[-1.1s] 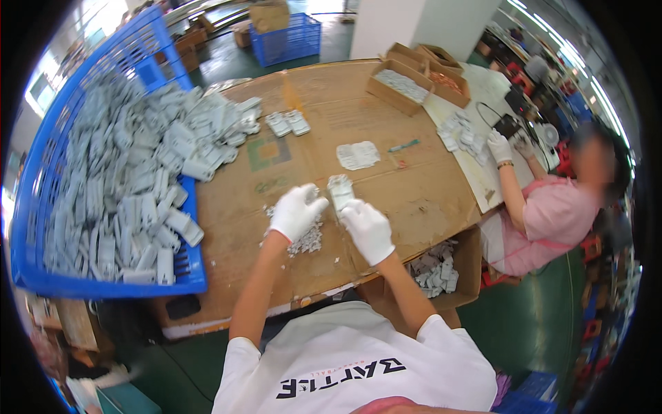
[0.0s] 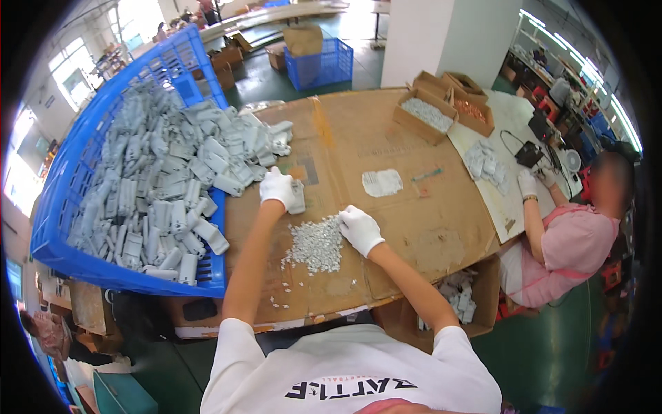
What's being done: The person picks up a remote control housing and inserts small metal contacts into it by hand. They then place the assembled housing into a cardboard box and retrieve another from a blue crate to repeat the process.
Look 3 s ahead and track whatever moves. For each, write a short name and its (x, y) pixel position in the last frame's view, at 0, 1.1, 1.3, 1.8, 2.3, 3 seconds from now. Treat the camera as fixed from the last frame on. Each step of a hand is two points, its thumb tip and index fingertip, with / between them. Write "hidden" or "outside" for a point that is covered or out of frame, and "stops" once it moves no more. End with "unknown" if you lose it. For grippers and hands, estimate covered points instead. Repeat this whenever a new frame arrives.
white remote control housing: (296, 197) (298, 223) (298, 225) (305, 231) (306, 237) (340, 221)
left hand: (289, 192)/(286, 186) (304, 226)/(298, 206) (302, 228)/(297, 210) (308, 238)/(301, 221) (310, 245)/(304, 233) (339, 234)/(333, 219)
right hand: (341, 222)/(342, 223) (311, 211)/(311, 207) (310, 222)/(310, 216) (318, 224)/(317, 219) (315, 233)/(314, 231) (346, 254)/(346, 242)

